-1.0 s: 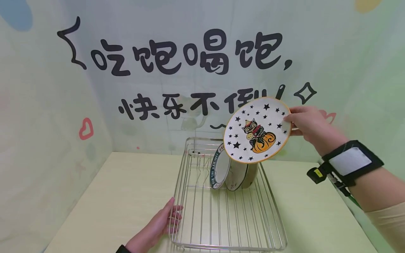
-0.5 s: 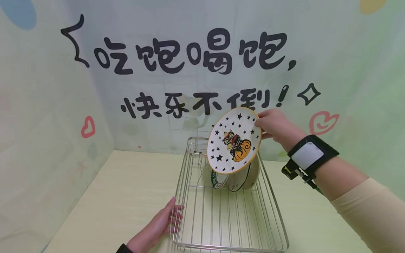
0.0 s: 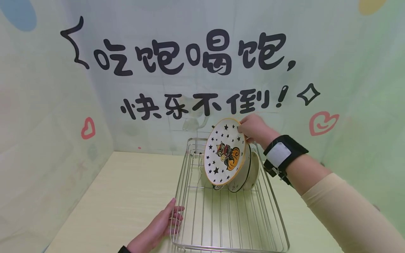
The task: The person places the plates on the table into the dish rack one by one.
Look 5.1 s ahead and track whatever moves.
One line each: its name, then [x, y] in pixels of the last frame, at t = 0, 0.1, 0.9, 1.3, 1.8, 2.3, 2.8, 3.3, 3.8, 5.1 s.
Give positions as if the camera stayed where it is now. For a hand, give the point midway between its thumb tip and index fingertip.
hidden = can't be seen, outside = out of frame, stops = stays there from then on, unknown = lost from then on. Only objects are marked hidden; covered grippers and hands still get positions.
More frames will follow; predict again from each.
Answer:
white orange-rimmed plate with black stars and pumpkin cat: [225, 152] [223, 152] [222, 151] [219, 153] [215, 155] [213, 156] [209, 160] stops
right hand: [234, 130] [232, 132] [230, 130] [228, 130] [222, 132] [220, 133] [214, 136] [211, 139] [212, 140] [249, 140]

